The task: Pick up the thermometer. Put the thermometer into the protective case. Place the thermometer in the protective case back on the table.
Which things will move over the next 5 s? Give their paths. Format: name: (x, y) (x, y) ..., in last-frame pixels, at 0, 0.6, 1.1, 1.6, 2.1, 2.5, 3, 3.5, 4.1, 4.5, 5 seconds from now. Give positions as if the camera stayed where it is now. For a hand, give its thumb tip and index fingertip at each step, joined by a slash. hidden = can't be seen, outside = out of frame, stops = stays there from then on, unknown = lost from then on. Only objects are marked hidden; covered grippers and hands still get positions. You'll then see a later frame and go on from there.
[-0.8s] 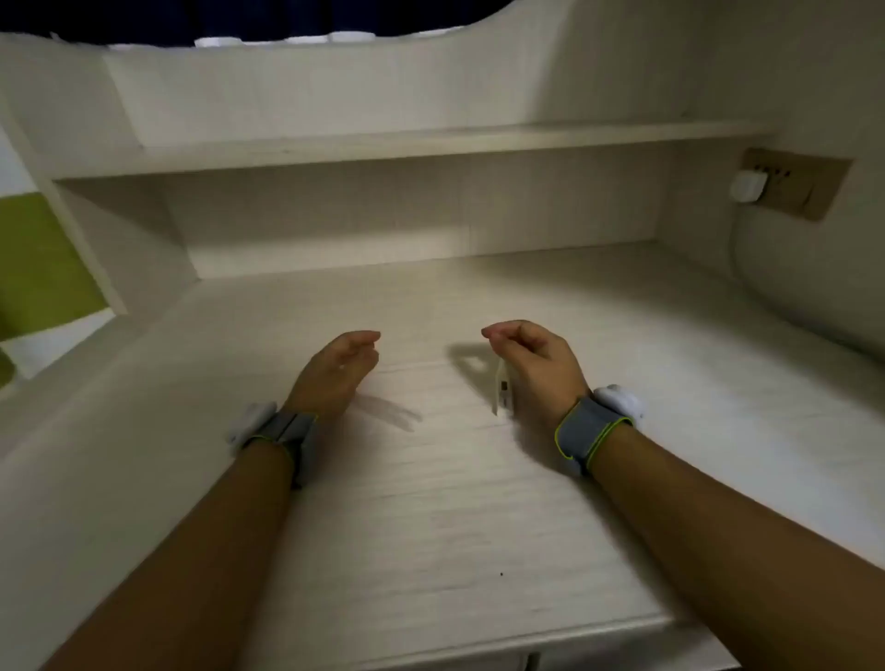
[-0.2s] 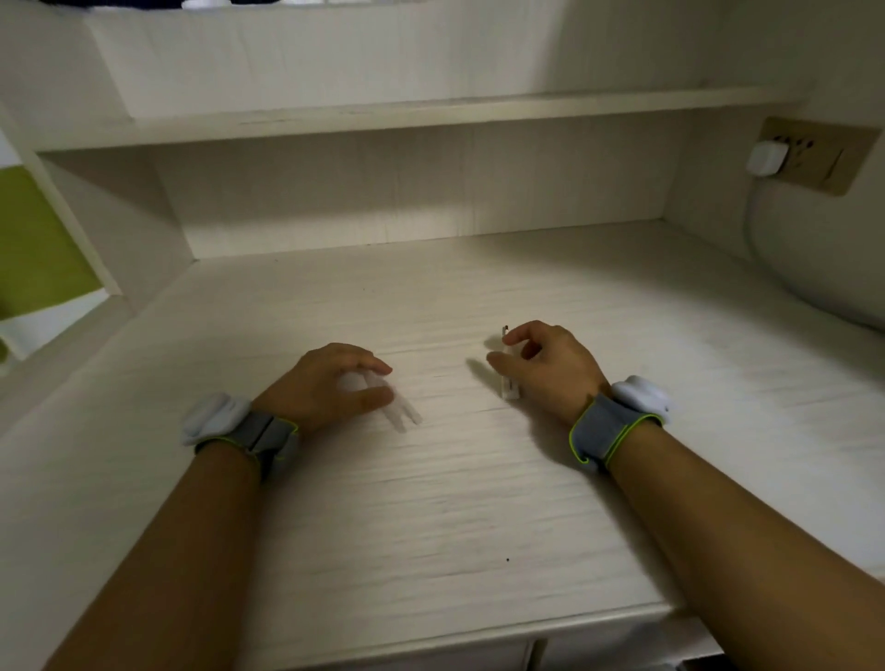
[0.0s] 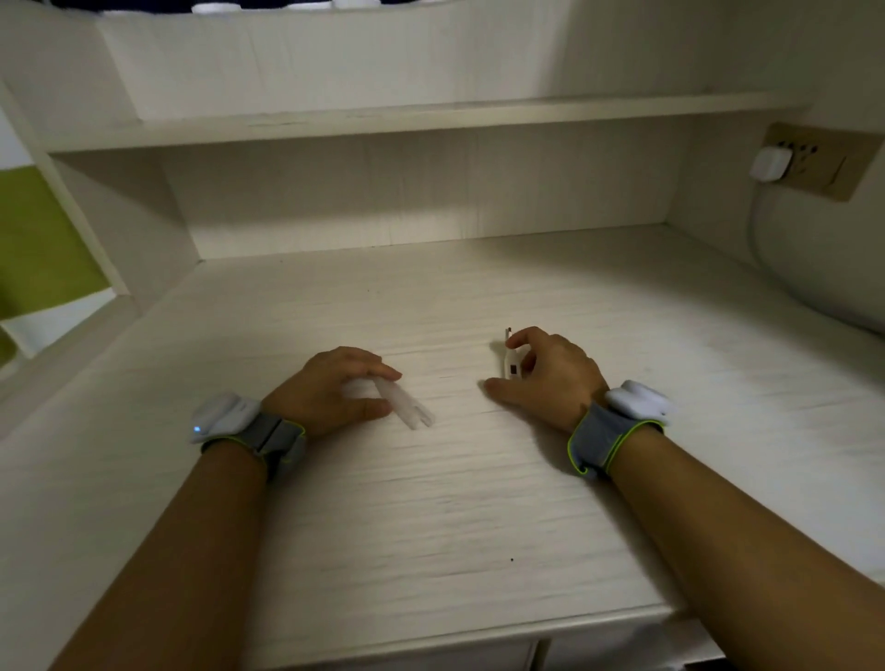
white digital thermometer: (513, 367) (507, 330) (496, 337) (490, 337) (492, 335) (490, 338) (438, 351) (436, 347) (426, 340) (434, 348) (445, 360)
clear plastic protective case: (394, 394) (394, 360) (364, 329) (378, 335) (394, 340) (394, 340) (420, 351) (427, 347) (417, 341) (428, 349) (438, 361)
left hand: (389, 404)/(401, 369) (382, 363)/(386, 351) (357, 336)/(354, 320) (366, 339)/(365, 324) (383, 347)/(382, 328) (382, 345)/(381, 327) (412, 358)/(412, 339) (418, 352)/(416, 336) (412, 348)/(410, 334) (418, 353)/(424, 338) (401, 364)/(412, 351)
right hand: (483, 380)/(507, 347) (521, 342)/(525, 319) (522, 349)/(522, 318) (518, 346)/(519, 315) (520, 344)/(523, 312) (520, 347)/(521, 316) (494, 348)/(486, 327) (498, 342)/(500, 333) (485, 351)/(483, 315) (479, 348)/(480, 323) (491, 356)/(486, 340)

